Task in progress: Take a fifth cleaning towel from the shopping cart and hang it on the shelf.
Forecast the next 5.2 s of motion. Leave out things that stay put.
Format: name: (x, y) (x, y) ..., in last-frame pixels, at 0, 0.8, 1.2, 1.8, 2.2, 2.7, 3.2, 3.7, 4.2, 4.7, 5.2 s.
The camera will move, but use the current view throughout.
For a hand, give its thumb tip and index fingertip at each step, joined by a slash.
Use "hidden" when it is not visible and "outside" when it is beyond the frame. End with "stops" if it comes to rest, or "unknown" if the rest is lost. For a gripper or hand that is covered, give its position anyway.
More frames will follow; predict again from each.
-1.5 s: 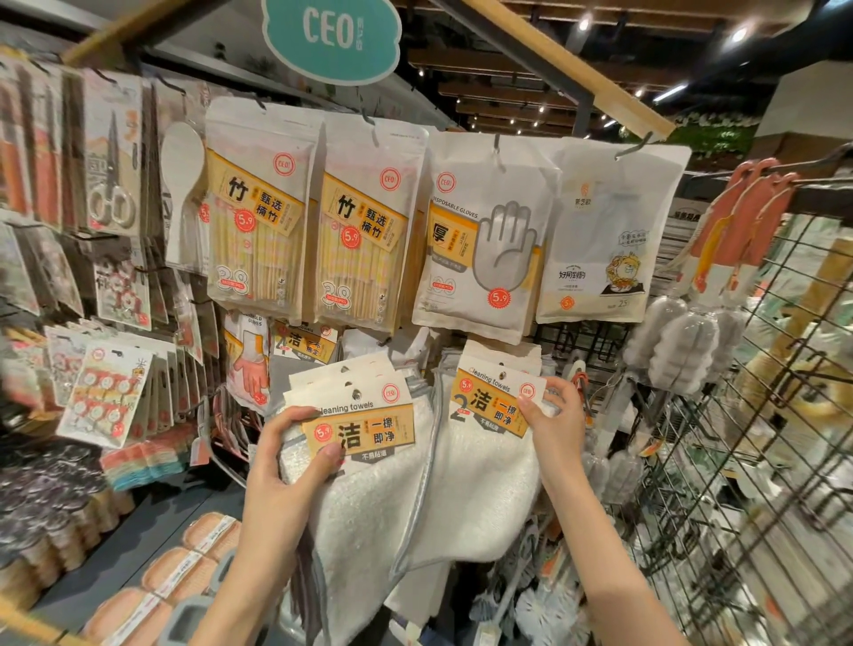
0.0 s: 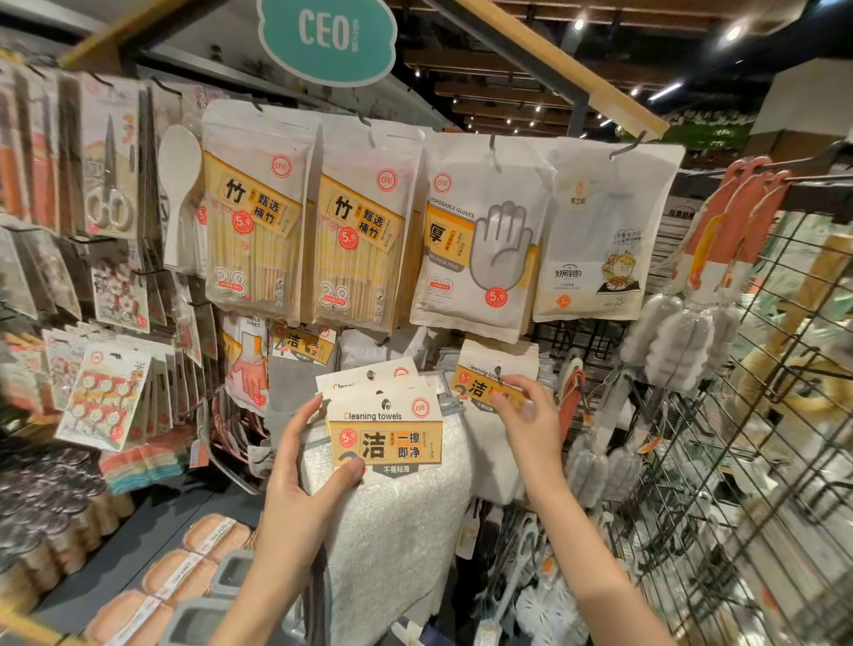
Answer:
stack of white cleaning towels: (389, 513) (397, 520) (387, 514) (354, 497) (359, 492) (360, 500) (364, 501) (382, 513) (382, 519) (355, 511) (347, 498)
white cleaning towel with yellow label: (496, 424) (501, 378) (501, 378) hidden hidden hidden hidden hidden hidden hidden hidden
white cleaning towel with yellow label: hidden (408, 526) (414, 518) (472, 460) (483, 425) (475, 433) (482, 434) (477, 409) (477, 409) (477, 409) hidden
white cleaning towel with yellow label: hidden hidden hidden hidden hidden hidden hidden hidden (333, 558) (326, 552) (454, 471)
left hand: (366, 464)/(324, 396) (368, 461)/(344, 416) (371, 453)/(351, 425) (336, 451)/(323, 431) (332, 446)/(314, 414) (330, 454)/(317, 421) (343, 450)/(327, 439) (351, 457)/(326, 405) (354, 461)/(324, 404) (344, 450)/(318, 414) (335, 458)/(306, 417)
right hand: (491, 393)/(497, 377) (427, 439)/(449, 402) (440, 424)/(461, 394) (515, 390)/(537, 369) (522, 385)/(538, 367) (517, 383)/(521, 376) (507, 391)/(516, 375) (462, 394)/(457, 380) (416, 434)/(439, 386) (439, 426)/(461, 387) (518, 409)/(537, 384)

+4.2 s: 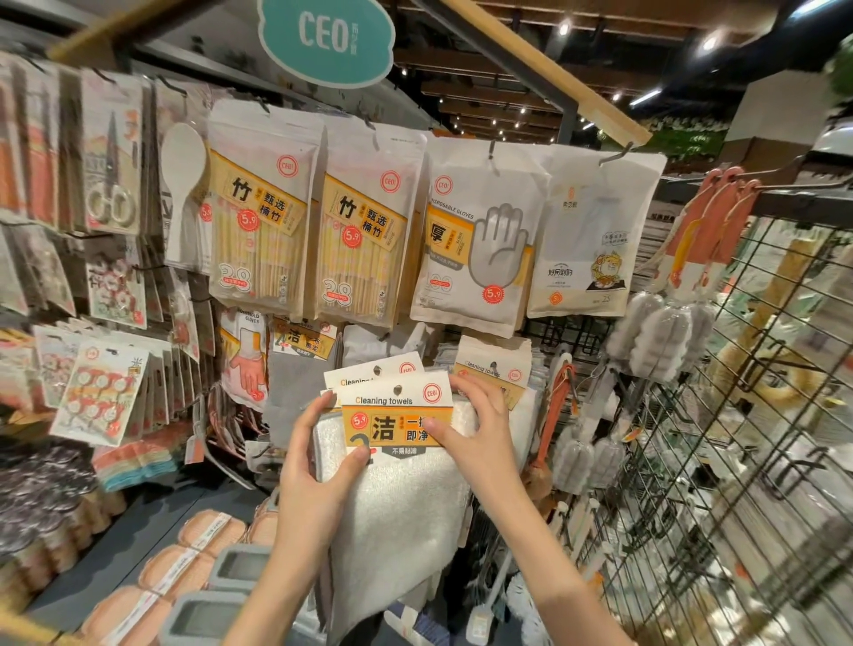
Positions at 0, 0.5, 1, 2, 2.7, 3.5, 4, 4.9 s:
stack of white cleaning towels: (393, 499) (370, 490) (360, 481) (388, 461) (401, 478) (401, 483) (372, 414) (376, 438)
white cleaning towel with yellow label: (396, 499) (398, 489) (467, 448) (487, 415) (494, 374) (494, 374) (494, 374) hidden
white cleaning towel with yellow label: hidden hidden hidden hidden hidden (403, 484) (411, 480) (480, 422)
left hand: (365, 446)/(337, 393) (359, 435)/(334, 402) (346, 444)/(321, 405) (367, 426)/(355, 389) (383, 440)/(359, 389) (389, 444)/(359, 391) (384, 434)/(370, 403) (345, 429)/(341, 397)
right hand: (422, 421)/(443, 376) (443, 414)/(463, 377) (513, 399)/(531, 376) (502, 377)/(520, 369) (478, 369)/(476, 357) (431, 416)/(438, 376) (454, 417)/(470, 390) (504, 377)/(525, 365)

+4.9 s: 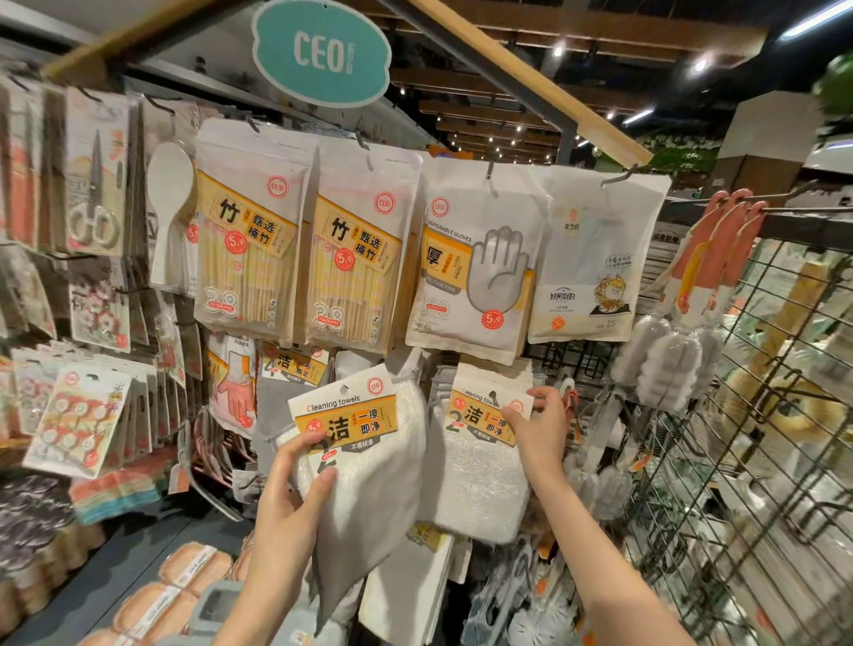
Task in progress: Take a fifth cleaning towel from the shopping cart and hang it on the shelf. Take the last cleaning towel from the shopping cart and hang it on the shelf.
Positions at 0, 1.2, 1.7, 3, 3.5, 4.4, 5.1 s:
stack of white cleaning towels: (367, 480) (396, 495) (410, 511) (481, 470) (475, 450) (462, 461) (462, 461)
white cleaning towel with yellow label: (480, 456) (489, 445) (499, 404) hidden hidden hidden hidden
left hand: (333, 469)/(328, 435) (363, 482)/(362, 443) (373, 485)/(372, 445) (366, 478)/(374, 467) (356, 474)/(366, 464) (299, 506)/(315, 483) unknown
right hand: (505, 406)/(526, 393) (502, 396)/(502, 393) (436, 438)/(448, 385) (515, 421)/(530, 391) (507, 400)/(530, 386) (449, 439)/(468, 405) outside

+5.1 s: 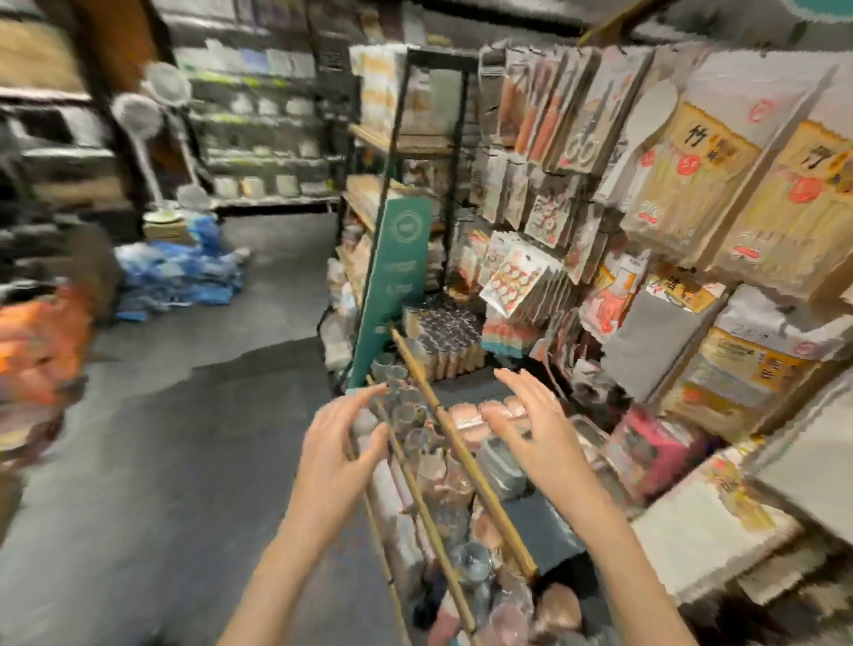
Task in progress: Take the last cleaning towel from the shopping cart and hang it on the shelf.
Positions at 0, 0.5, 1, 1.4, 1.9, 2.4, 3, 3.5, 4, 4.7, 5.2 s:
left hand: (389, 424)/(394, 386) outside outside outside outside outside outside outside outside outside outside
right hand: (481, 405)/(487, 363) outside outside outside outside outside outside outside outside outside outside

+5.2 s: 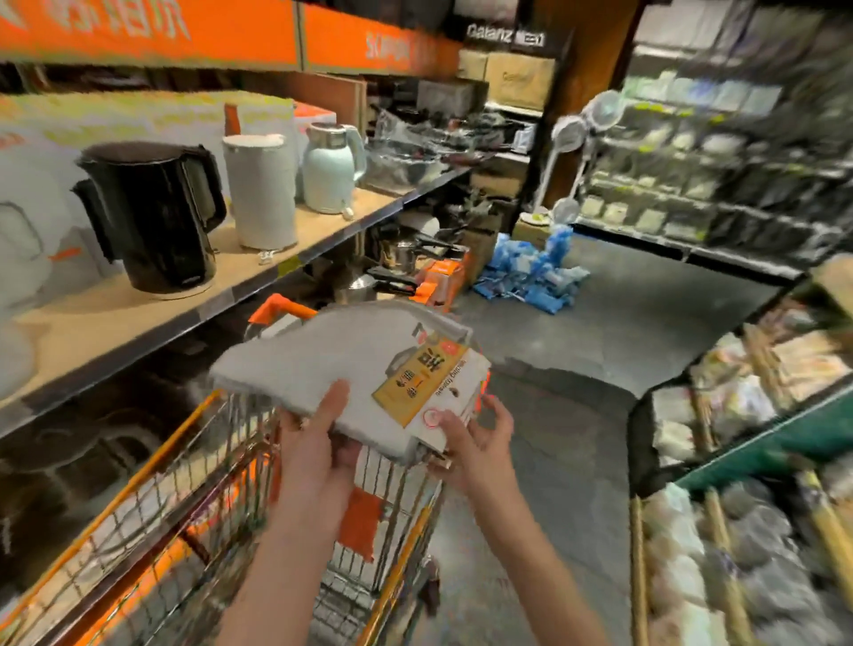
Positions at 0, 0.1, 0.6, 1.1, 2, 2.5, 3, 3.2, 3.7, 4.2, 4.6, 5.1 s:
bundle of white cleaning towels: (360, 376) (406, 377) (794, 464) outside hidden hidden hidden hidden hidden hidden hidden hidden
left hand: (345, 384)/(316, 369) (397, 388)/(366, 366) (814, 486)/(746, 437) outside unknown
right hand: (432, 415)/(478, 390) (479, 423)/(528, 396) outside outside unknown

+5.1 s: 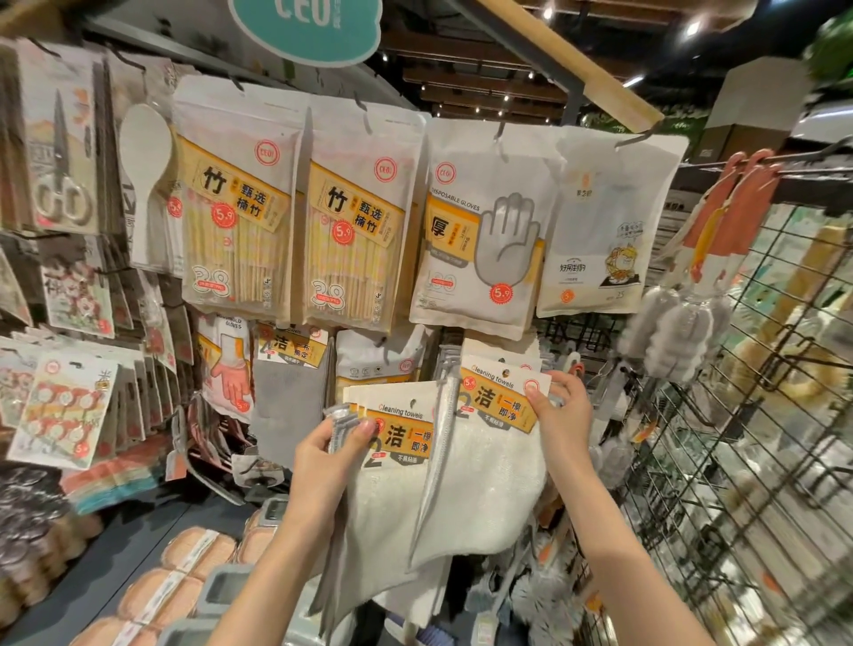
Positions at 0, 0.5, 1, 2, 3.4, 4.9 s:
bundle of white cleaning towels: (376, 499) (371, 498) (384, 488) (395, 500) (366, 499) (374, 492)
white cleaning towel with yellow label: (482, 464) (477, 456) (489, 421) (492, 417) hidden hidden
white cleaning towel with yellow label: hidden hidden hidden hidden (469, 472) (487, 426)
left hand: (375, 423)/(379, 419) (360, 423)/(363, 418) (355, 417)/(359, 413) (365, 418)/(367, 412) (353, 421)/(359, 417) (341, 412)/(344, 415)
right hand: (529, 384)/(542, 371) (528, 383)/(541, 373) (510, 374)/(540, 364) (463, 385)/(463, 369) (513, 392)/(524, 377) (511, 363)/(517, 355)

